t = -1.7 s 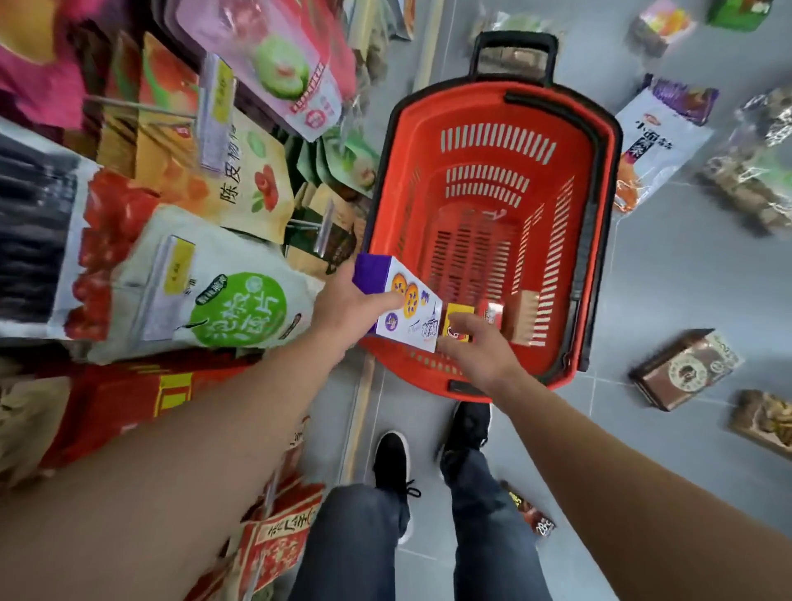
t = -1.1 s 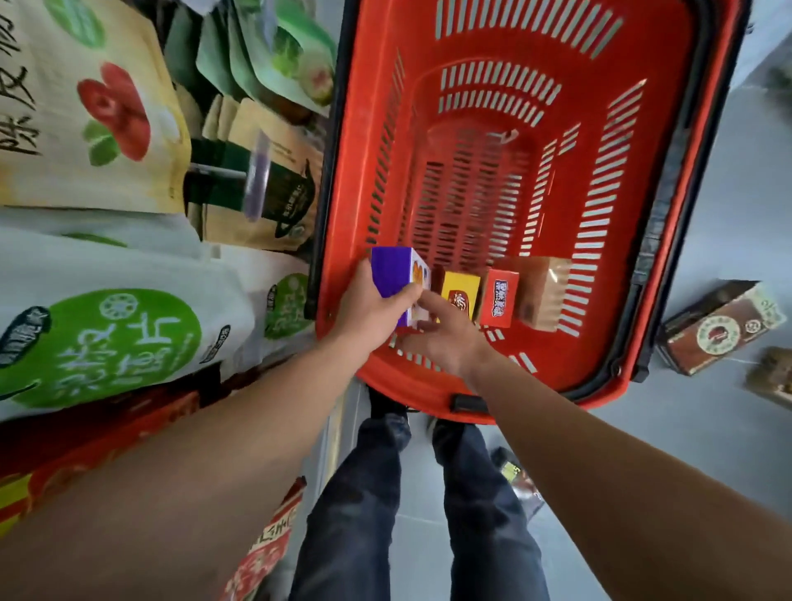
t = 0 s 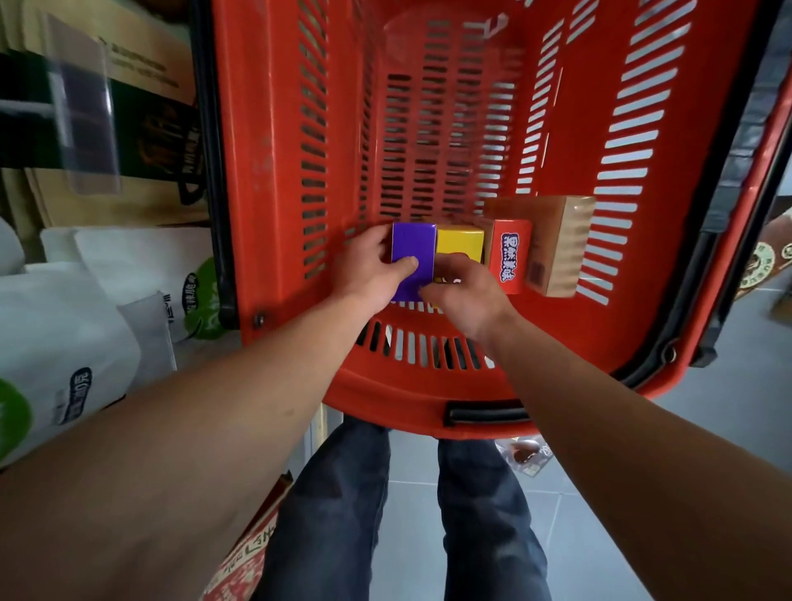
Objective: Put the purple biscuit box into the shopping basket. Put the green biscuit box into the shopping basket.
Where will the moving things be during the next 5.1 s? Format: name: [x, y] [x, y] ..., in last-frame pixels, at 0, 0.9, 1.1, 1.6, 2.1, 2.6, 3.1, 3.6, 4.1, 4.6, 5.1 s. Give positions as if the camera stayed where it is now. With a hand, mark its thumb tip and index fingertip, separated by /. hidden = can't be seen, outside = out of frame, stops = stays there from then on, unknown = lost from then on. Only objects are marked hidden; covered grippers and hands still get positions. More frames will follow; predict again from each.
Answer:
green and black biscuit box: hidden hidden hidden hidden [747, 538] [747, 538] [747, 538] [747, 538] [747, 538] [740, 534] [726, 530]
left hand: [414, 259]/[398, 228] [404, 257]/[381, 206] [395, 260]/[379, 224] [448, 444]/[414, 361] outside outside outside outside outside/[787, 588] [723, 529]/[710, 523] [739, 510]/[731, 498]
right hand: [423, 284]/[422, 255] [438, 299]/[448, 250] [448, 312]/[457, 257] [576, 503]/[583, 409] outside outside outside outside outside [763, 547]/outside [738, 545]/[735, 547]

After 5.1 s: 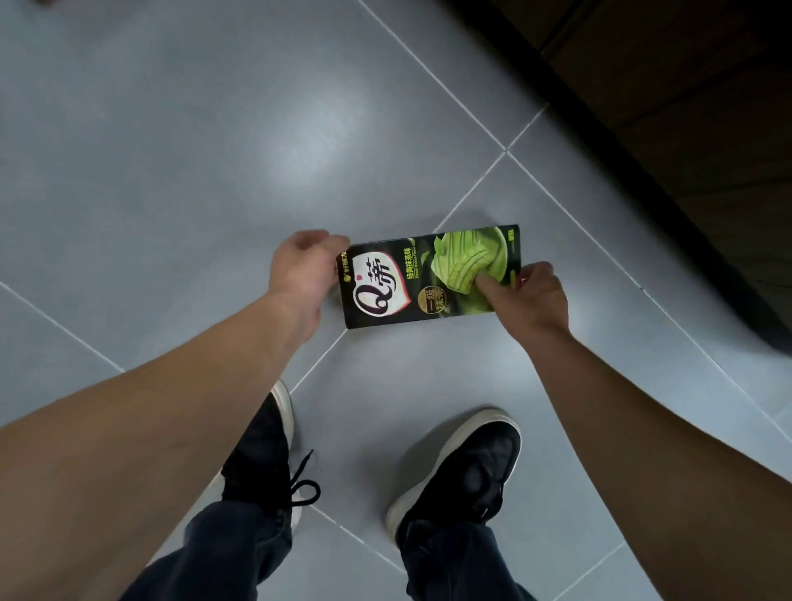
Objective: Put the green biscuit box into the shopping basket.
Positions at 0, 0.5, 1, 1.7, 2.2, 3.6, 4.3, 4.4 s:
green and black biscuit box: [429, 275] [418, 301] hidden hidden hidden hidden outside outside
left hand: [346, 242]/[335, 238] [328, 325]/[313, 280] unknown
right hand: [481, 273]/[519, 271] [479, 307]/[515, 301] unknown

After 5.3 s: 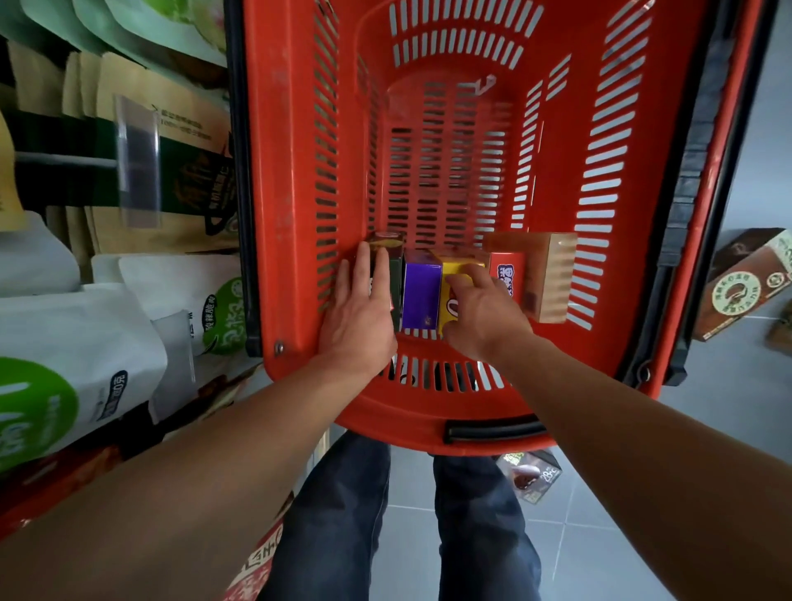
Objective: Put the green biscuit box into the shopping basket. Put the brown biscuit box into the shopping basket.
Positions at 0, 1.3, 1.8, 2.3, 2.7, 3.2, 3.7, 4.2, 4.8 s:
dark brown chocolate biscuit box marked 28°C: [530, 473] [530, 473] [530, 473] [530, 473] [530, 473] [530, 473] [522, 472] [547, 527] outside
left hand: [378, 325]/[379, 247] [415, 398]/[397, 356] outside/[443, 562] outside outside [541, 530]/[521, 500] [507, 478]/[500, 455] [514, 544]/[516, 498] outside
right hand: [443, 325]/[447, 272] [498, 419]/[506, 356] outside/[593, 595] outside outside [578, 565]/[584, 536] [527, 480]/[541, 473] [559, 544]/[570, 528] outside

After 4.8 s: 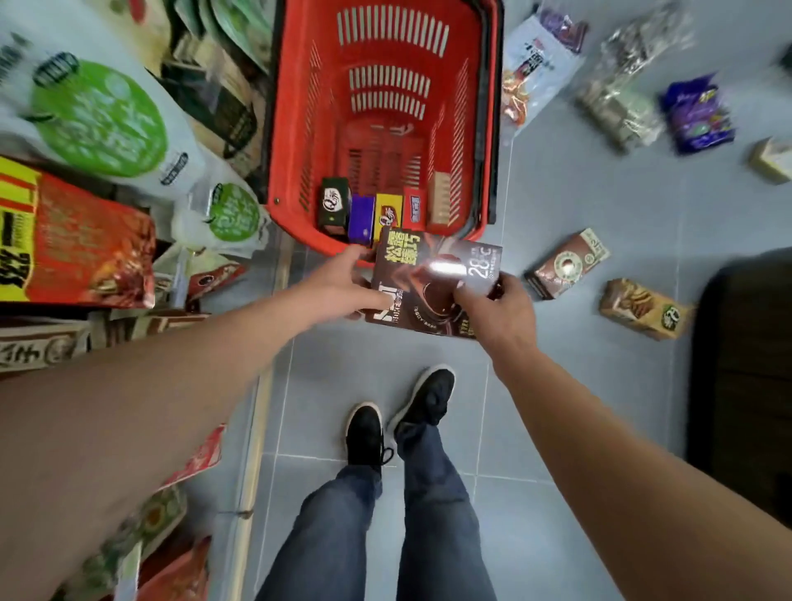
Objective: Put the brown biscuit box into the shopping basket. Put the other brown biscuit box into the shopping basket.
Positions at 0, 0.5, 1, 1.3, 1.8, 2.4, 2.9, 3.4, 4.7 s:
dark brown chocolate biscuit box marked 28°C: [434, 283] [390, 182] [382, 204] [382, 224] [379, 216] [386, 211] stops
left hand: [396, 308]/[382, 262] [362, 188]/[354, 164] [358, 206]/[349, 191] [364, 222]/[350, 208] [357, 209]/[357, 210] [482, 145]/[471, 136] [673, 186]/[641, 182] [613, 229]/[599, 221] [555, 243]/[543, 243]
right hand: [459, 284]/[474, 277] [415, 177]/[421, 168] [398, 198]/[403, 192] [392, 218]/[408, 217] [385, 208]/[407, 213] [534, 191]/[546, 188] [693, 240]/[697, 241] [639, 258]/[645, 254] [595, 258]/[609, 265]

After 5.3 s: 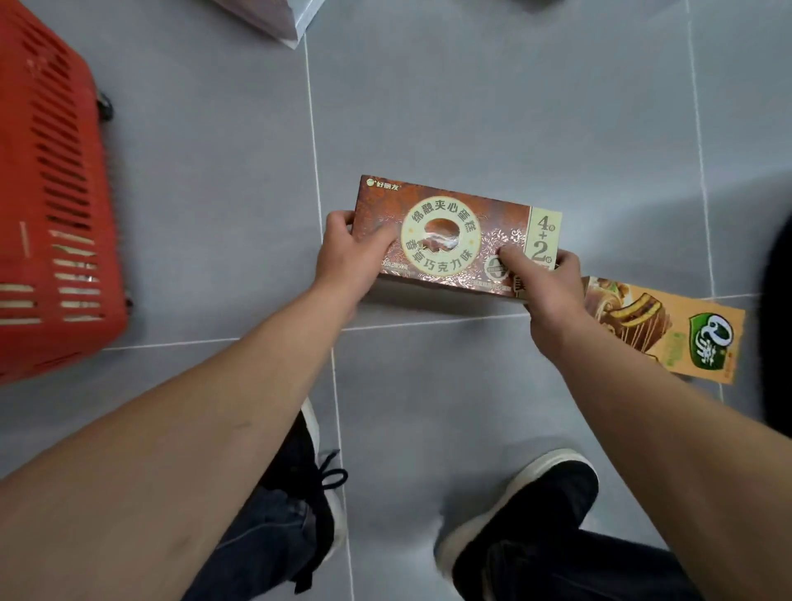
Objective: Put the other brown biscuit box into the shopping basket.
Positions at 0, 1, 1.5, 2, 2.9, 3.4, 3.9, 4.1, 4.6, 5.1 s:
long brown biscuit box with round cream logo: [455, 240] hidden hidden hidden outside outside outside outside outside outside

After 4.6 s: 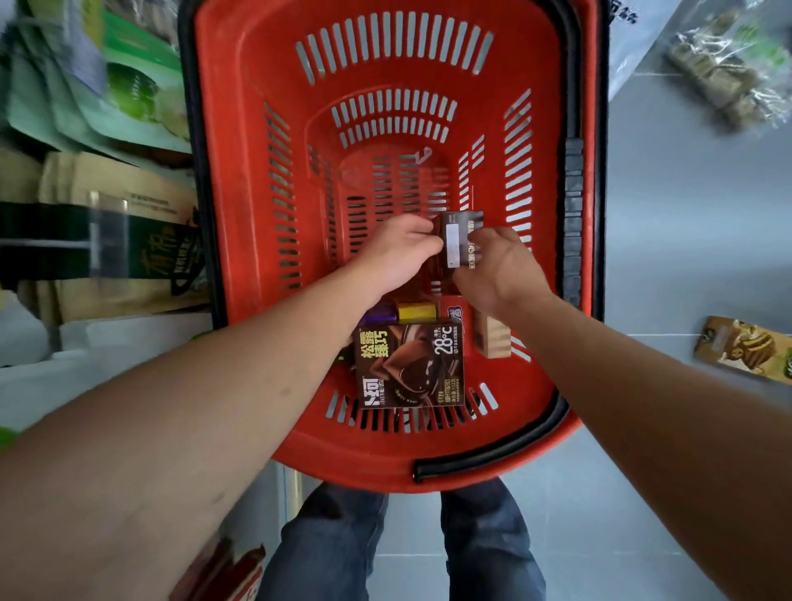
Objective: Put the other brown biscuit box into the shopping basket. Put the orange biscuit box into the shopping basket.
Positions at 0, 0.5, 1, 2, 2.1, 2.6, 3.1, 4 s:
orange biscuit box: [746, 348] [746, 348] [746, 348] [746, 348] [746, 348] [752, 350] [747, 342] outside
left hand: [439, 243]/[435, 227] [672, 298]/[670, 284] outside outside outside/[783, 344] [743, 338]/[709, 317] [735, 321]/[725, 321] outside/[776, 305]
right hand: [462, 266]/[470, 239] [713, 341]/[729, 298] outside outside outside [778, 363]/outside [763, 351]/[775, 359] outside

